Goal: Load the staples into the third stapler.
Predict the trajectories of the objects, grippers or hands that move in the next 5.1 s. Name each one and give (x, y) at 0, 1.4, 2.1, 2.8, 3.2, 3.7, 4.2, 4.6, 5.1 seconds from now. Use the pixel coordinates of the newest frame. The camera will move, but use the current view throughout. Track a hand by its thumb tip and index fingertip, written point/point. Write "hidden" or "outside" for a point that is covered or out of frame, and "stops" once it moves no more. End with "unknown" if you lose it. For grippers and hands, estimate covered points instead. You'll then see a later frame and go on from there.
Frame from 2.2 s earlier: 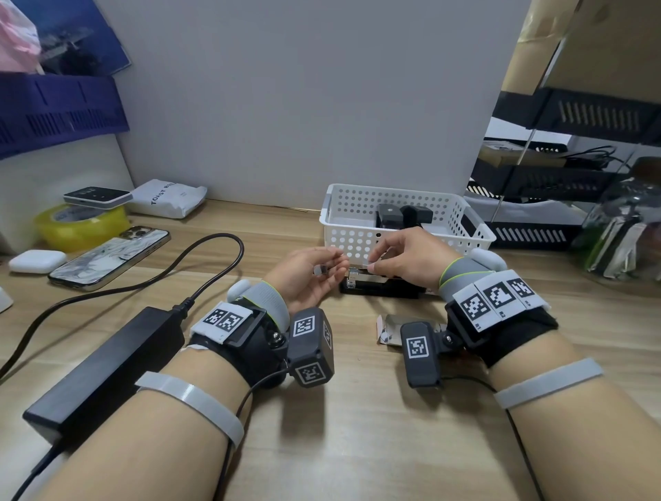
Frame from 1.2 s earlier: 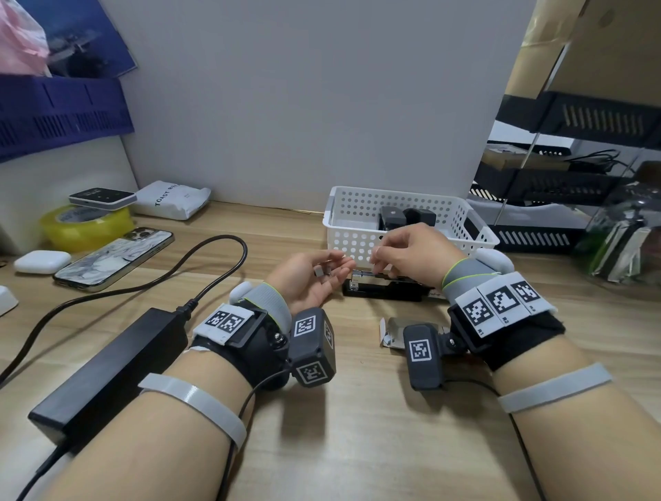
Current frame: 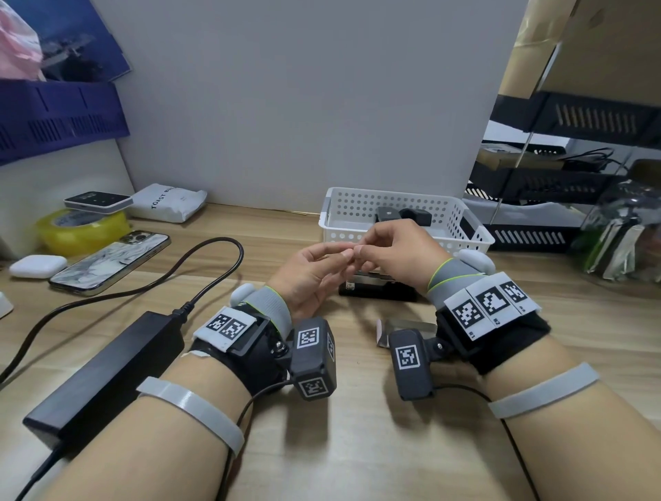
strip of silver staples: (354, 249) (362, 273) (368, 273) hidden hidden hidden (366, 265) (368, 272) (366, 273)
left hand: (351, 255)/(356, 248) (339, 255)/(346, 255) (334, 249)/(341, 256) (340, 226)/(374, 247) (346, 231)/(366, 242) (351, 256)/(349, 254) (348, 256)/(346, 253) stops
right hand: (353, 249)/(361, 257) (374, 274)/(379, 274) (384, 255)/(377, 270) (341, 269)/(353, 266) (355, 257)/(356, 258) (355, 262)/(357, 257) (374, 261)/(378, 256) (382, 278)/(387, 272) (378, 283)/(382, 275)

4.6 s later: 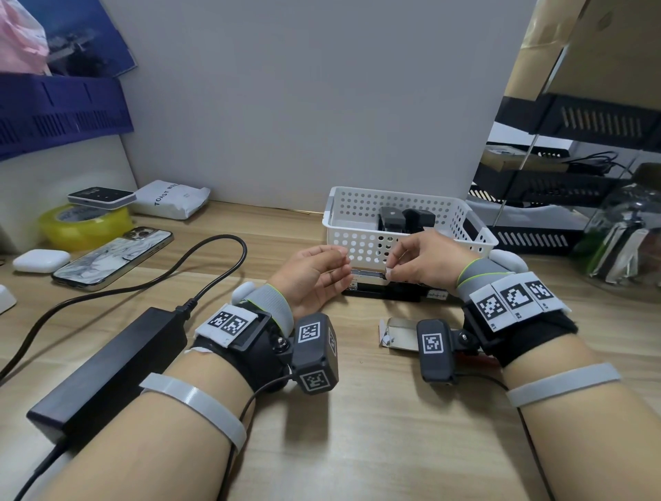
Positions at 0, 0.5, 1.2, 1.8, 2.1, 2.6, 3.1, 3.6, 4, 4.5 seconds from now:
strip of silver staples: (371, 272) (369, 273) (388, 268) (390, 264) (392, 262) (394, 258) (390, 254) (374, 268) (376, 273) (377, 275)
left hand: (348, 254)/(346, 253) (348, 254)/(347, 254) (391, 274)/(383, 283) (392, 337)/(386, 330) (390, 335)/(386, 333) (392, 258)/(390, 258) (393, 254)/(390, 255) (356, 253)/(353, 252) (366, 271)/(365, 266) (365, 275)/(365, 271)
right hand: (385, 278)/(390, 272) (381, 283)/(385, 275) (392, 259)/(393, 263) (407, 290)/(404, 295) (406, 288)/(403, 294) (399, 261)/(399, 261) (390, 255)/(394, 250) (396, 269)/(395, 269) (390, 278)/(393, 275) (394, 275)/(394, 273)

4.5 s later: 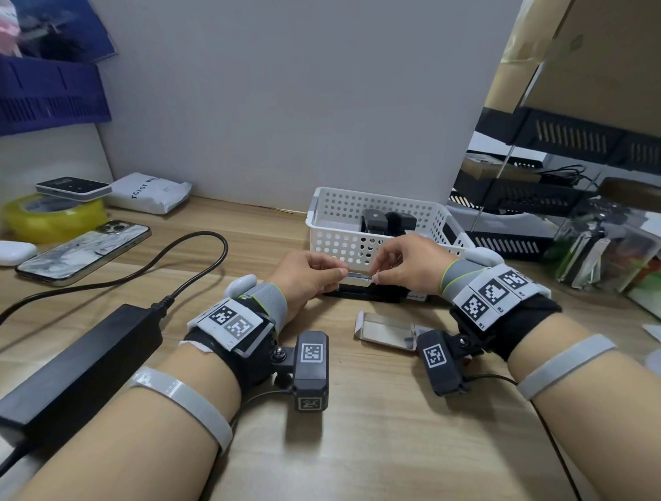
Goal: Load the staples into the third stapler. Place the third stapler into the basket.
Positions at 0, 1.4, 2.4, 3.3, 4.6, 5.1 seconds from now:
black stapler: (371, 290) (386, 288) (357, 285) (352, 237) (326, 216) (332, 216)
left hand: (346, 276)/(347, 271) (346, 280)/(344, 274) (342, 264)/(338, 264) (331, 205)/(335, 223) (314, 226)/(314, 219) (370, 274)/(364, 277)
right hand: (374, 276)/(375, 274) (431, 266)/(436, 265) (372, 302)/(368, 278) (344, 233)/(350, 241) (321, 222)/(334, 227) (370, 270)/(375, 269)

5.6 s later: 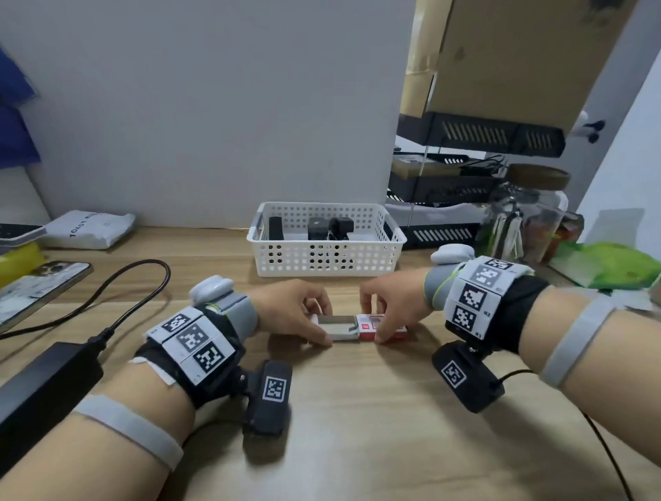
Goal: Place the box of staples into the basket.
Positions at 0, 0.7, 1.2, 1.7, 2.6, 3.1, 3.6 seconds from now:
red and white staple box: (362, 327) (338, 299) (340, 301) (341, 302) (347, 297) (342, 239) (364, 199)
left hand: (333, 341)/(329, 316) (310, 307)/(308, 295) (321, 312)/(318, 296) (324, 312)/(324, 293) (332, 294)/(334, 285) (238, 222)/(234, 247) (237, 218)/(241, 232)
right hand: (372, 344)/(367, 314) (344, 311)/(338, 293) (344, 314)/(339, 298) (342, 312)/(338, 298) (339, 304)/(334, 290) (334, 236)/(334, 230) (361, 206)/(357, 196)

